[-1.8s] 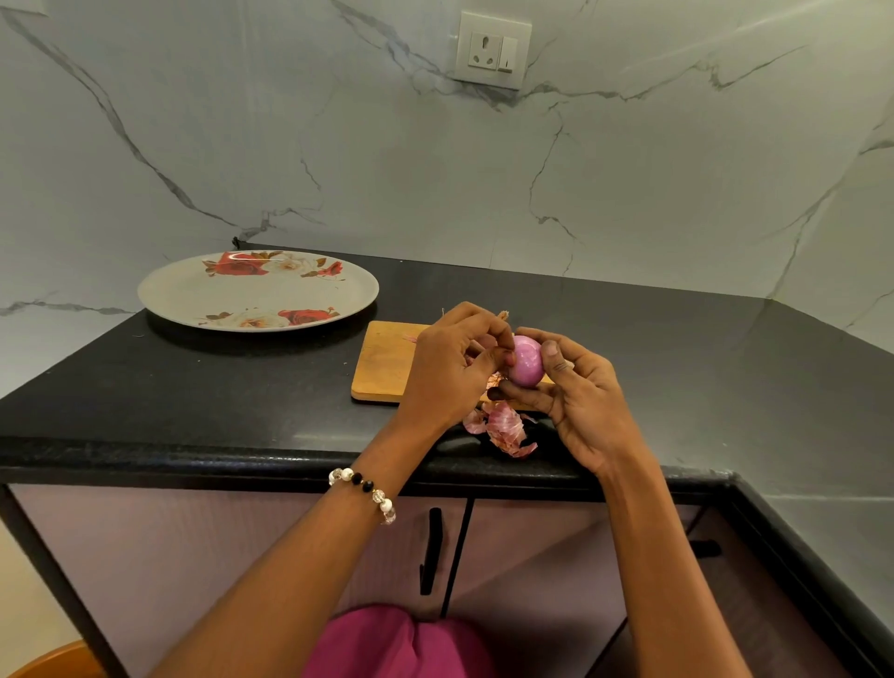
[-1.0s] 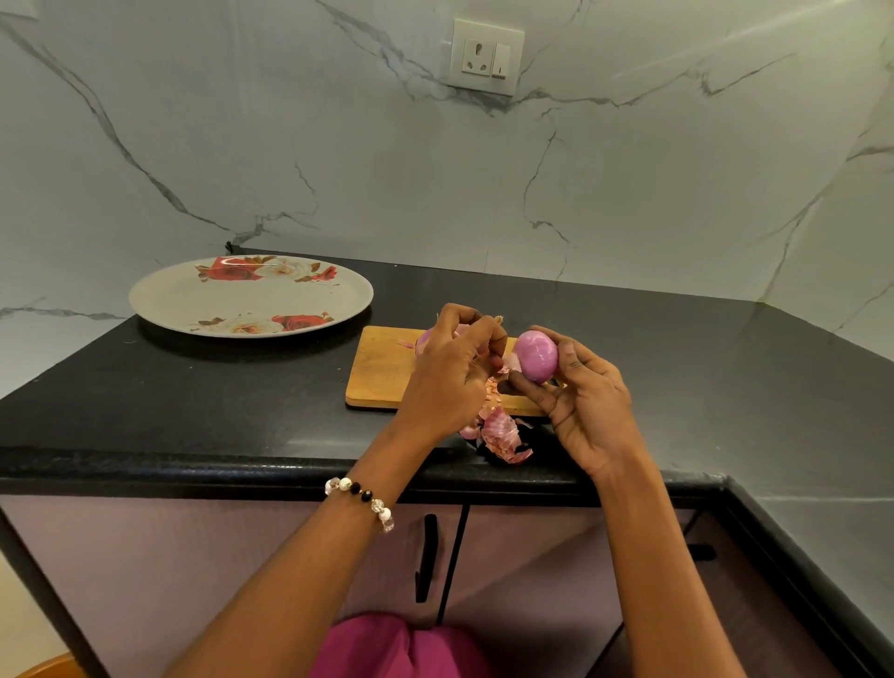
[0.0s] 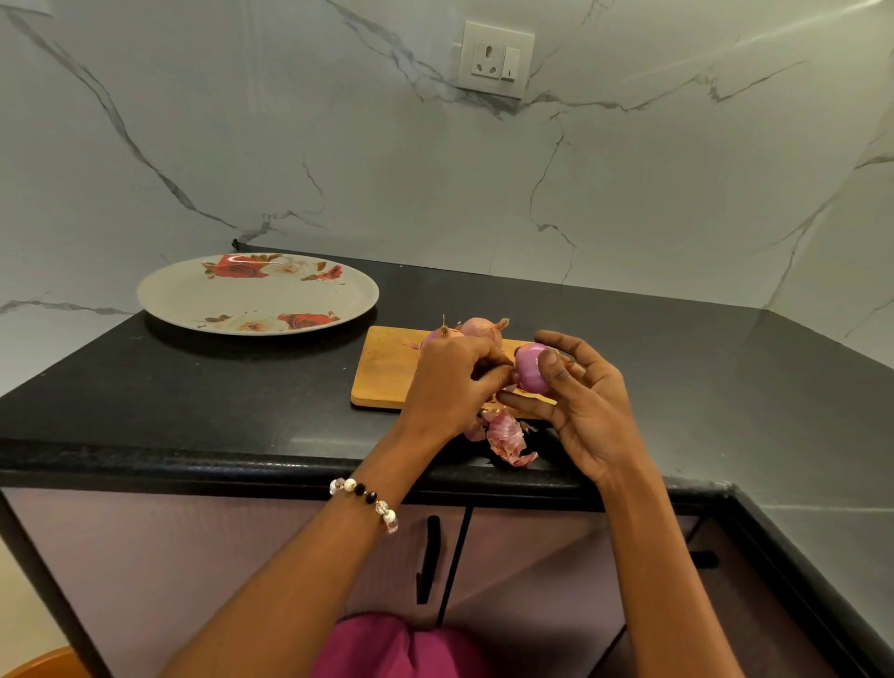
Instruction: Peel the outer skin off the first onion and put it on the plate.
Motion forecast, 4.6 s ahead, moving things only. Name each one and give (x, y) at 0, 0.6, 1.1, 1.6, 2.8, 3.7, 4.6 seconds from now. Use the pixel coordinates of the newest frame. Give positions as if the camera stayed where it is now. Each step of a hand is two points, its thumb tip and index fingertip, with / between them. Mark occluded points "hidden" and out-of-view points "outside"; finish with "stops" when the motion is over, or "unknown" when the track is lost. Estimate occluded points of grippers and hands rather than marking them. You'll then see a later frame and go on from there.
left hand: (516, 366)/(512, 358) (480, 346)/(489, 338) (524, 366)/(519, 348) (508, 369)/(513, 356) (504, 376)/(507, 357) (501, 375)/(503, 346) (500, 376)/(497, 336)
right hand: (544, 352)/(533, 339) (541, 359)/(537, 334) (525, 390)/(527, 332) (518, 393)/(519, 332) (507, 398)/(515, 332) stops

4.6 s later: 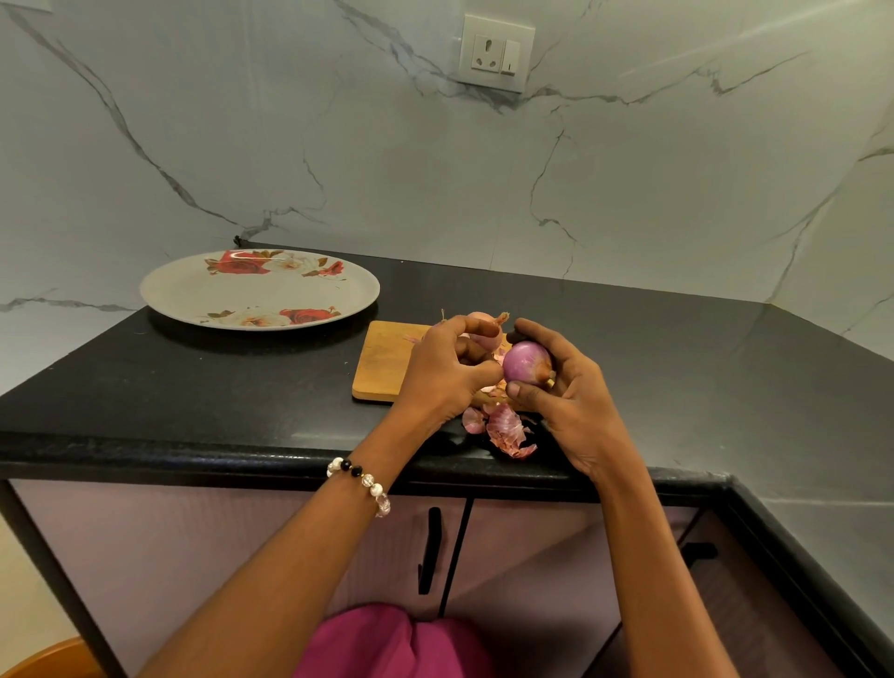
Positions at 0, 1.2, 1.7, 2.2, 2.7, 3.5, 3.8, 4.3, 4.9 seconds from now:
small purple onion: (527, 365) (533, 362) (533, 362) (532, 362) (530, 362) (551, 346) (563, 347) (530, 356) (524, 362)
left hand: (499, 369)/(497, 330) (499, 365)/(492, 333) (507, 364)/(506, 351) (502, 361)/(503, 350) (503, 361)/(501, 353) (496, 346)/(491, 353) (490, 341)/(499, 327) (528, 353)/(523, 316) (513, 349)/(521, 325)
right hand: (504, 393)/(513, 327) (508, 387)/(524, 325) (511, 389)/(525, 326) (518, 382)/(519, 329) (507, 383)/(521, 327) (565, 340)/(550, 322) (588, 329)/(557, 335) (554, 337)/(524, 332) (537, 346)/(516, 334)

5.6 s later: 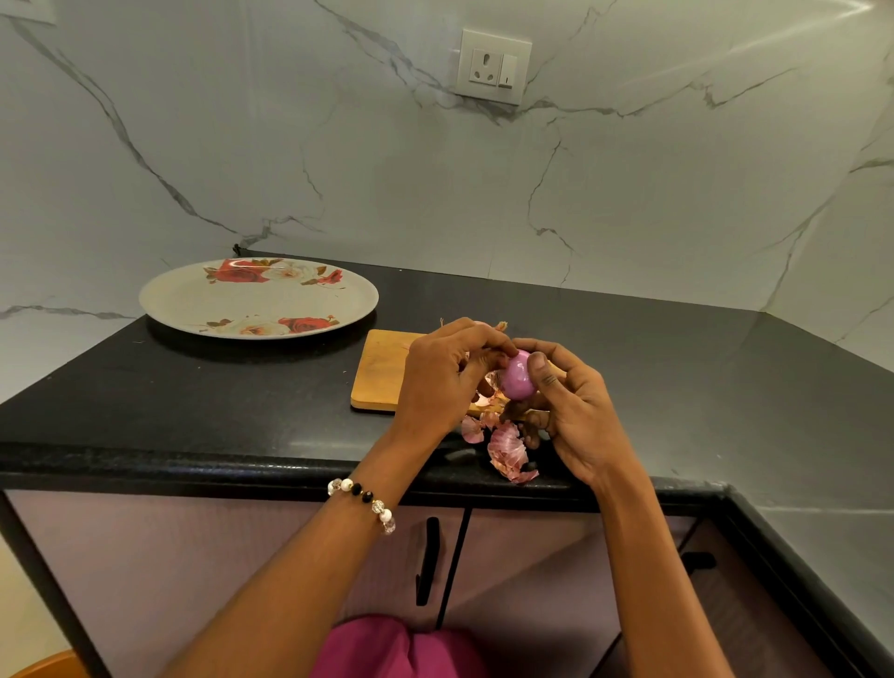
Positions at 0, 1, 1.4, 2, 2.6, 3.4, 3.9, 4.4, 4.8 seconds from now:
left hand: (500, 350)/(512, 342) (493, 351)/(508, 340) (489, 353)/(506, 349) (500, 350)/(513, 329) (488, 351)/(497, 353) (500, 362)/(502, 341) (505, 368)/(504, 346) (502, 362)/(500, 341) (500, 367)/(499, 338)
right hand: (532, 359)/(512, 349) (534, 356)/(509, 349) (530, 358)/(507, 351) (537, 356)/(512, 347) (536, 356)/(514, 345) (515, 379)/(517, 338) (519, 377)/(517, 338) (518, 377)/(518, 336) (506, 384)/(513, 339)

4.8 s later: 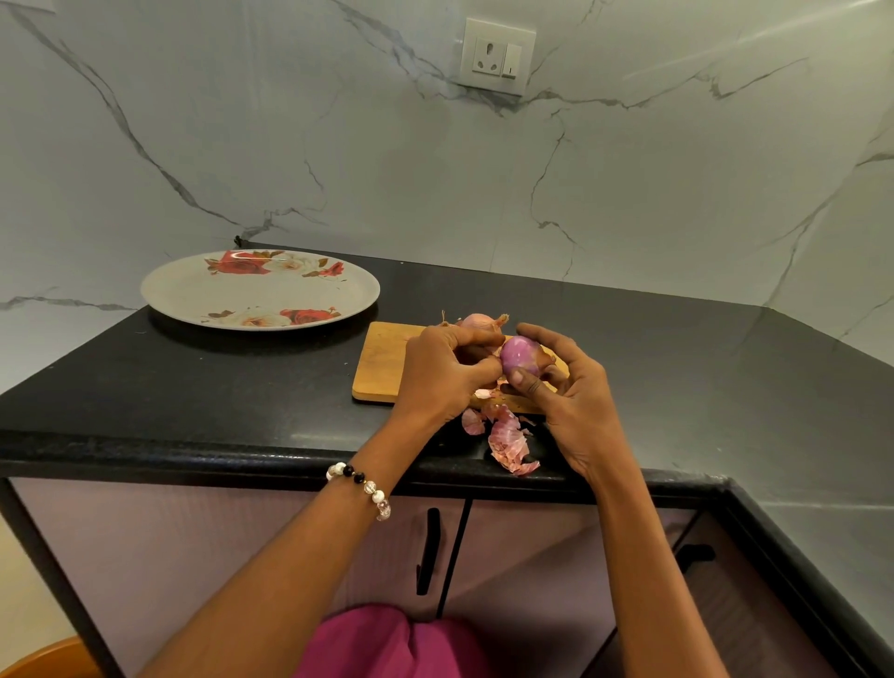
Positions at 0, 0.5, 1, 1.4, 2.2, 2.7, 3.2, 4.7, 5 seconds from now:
small purple onion: (522, 358) (536, 353) (537, 357) (524, 363) (532, 357) (523, 364) (524, 364) (530, 348) (557, 330)
left hand: (501, 359)/(501, 330) (492, 355)/(491, 324) (523, 352)/(521, 320) (513, 354)/(513, 340) (505, 346)/(506, 338) (512, 351)/(513, 342) (511, 349)/(505, 348) (495, 353)/(493, 336) (472, 318)/(476, 301)
right hand: (507, 376)/(515, 331) (538, 354)/(534, 325) (559, 342)/(530, 336) (539, 350)/(518, 337) (553, 345)/(528, 334) (538, 351)/(519, 335) (537, 352)/(518, 335) (529, 353)/(527, 321) (548, 336)/(575, 293)

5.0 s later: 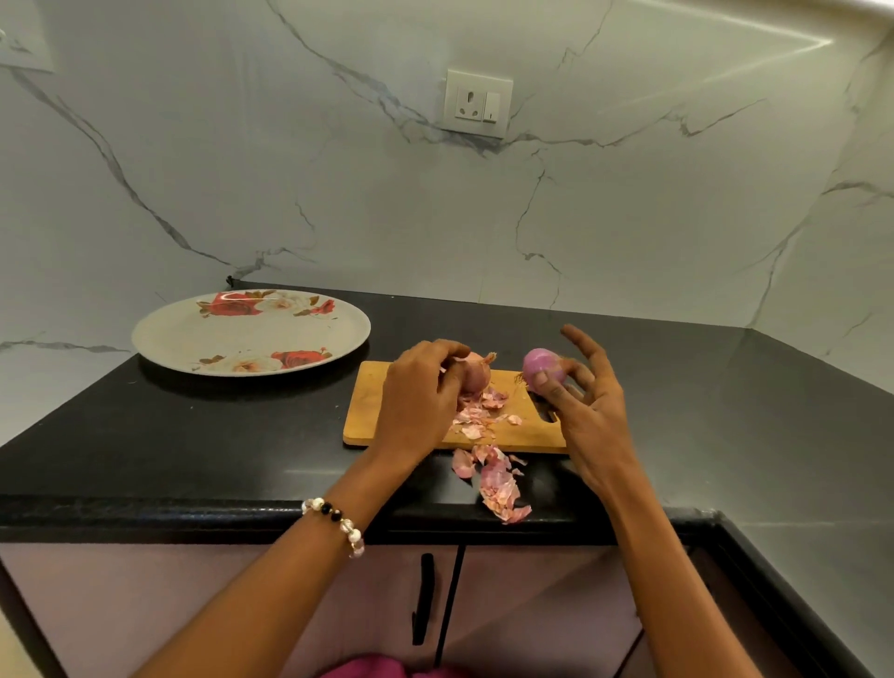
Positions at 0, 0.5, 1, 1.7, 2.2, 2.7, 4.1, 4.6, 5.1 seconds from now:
small purple onion: (543, 369) (521, 373) (519, 378) (518, 375) (516, 373) (523, 371) (520, 372) (530, 370) (529, 375)
left hand: (460, 359)/(463, 343) (506, 361)/(507, 345) (507, 371)/(508, 361) (500, 362)/(503, 347) (500, 361)/(497, 353) (502, 357)/(505, 339) (500, 366)/(499, 354) (493, 355)/(490, 354) (506, 358)/(508, 346)
right hand: (534, 375)/(558, 331) (502, 397)/(517, 348) (501, 397)/(517, 349) (498, 394)/(520, 346) (493, 393)/(517, 344) (501, 390)/(520, 346) (501, 394)/(519, 344) (530, 379)/(522, 344) (534, 389)/(522, 345)

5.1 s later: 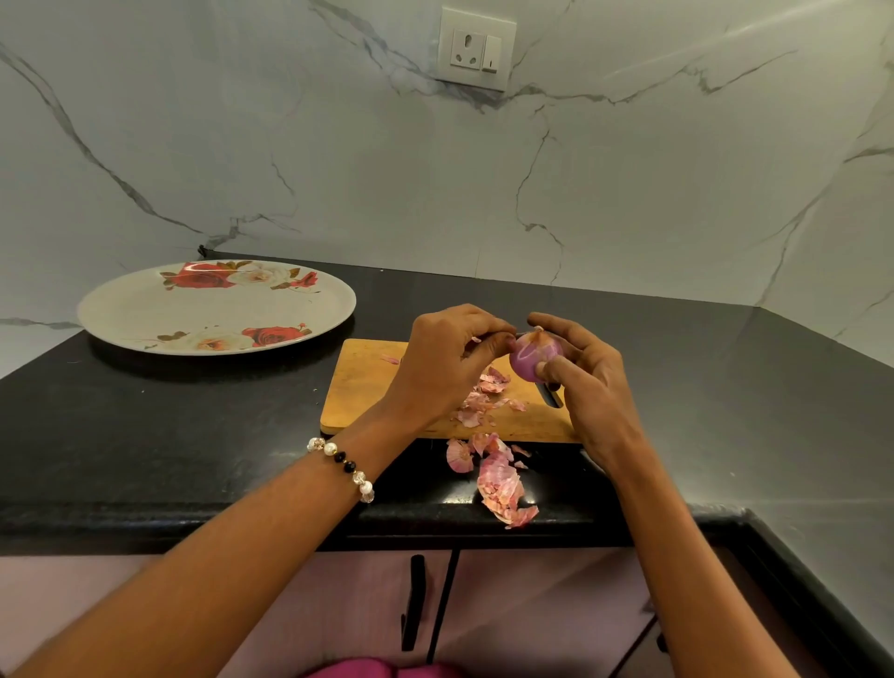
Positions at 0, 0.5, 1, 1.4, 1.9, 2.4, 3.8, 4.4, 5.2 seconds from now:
small purple onion: (535, 355) (527, 364) (521, 360) (525, 350) (536, 342) (535, 342) (520, 353) (540, 330) (524, 351)
left hand: (509, 335)/(511, 321) (509, 347)/(512, 331) (502, 343)/(497, 335) (501, 328)/(492, 327) (484, 320)/(492, 320) (488, 329)/(499, 322) (487, 354)/(504, 340) (493, 332)/(499, 328) (503, 357)/(522, 313)
right hand: (541, 370)/(526, 321) (516, 380)/(515, 329) (502, 381)/(508, 331) (507, 373)/(520, 323) (536, 355)/(537, 319) (538, 352)/(538, 320) (524, 357)/(520, 326) (566, 326)/(541, 328) (534, 349)/(522, 326)

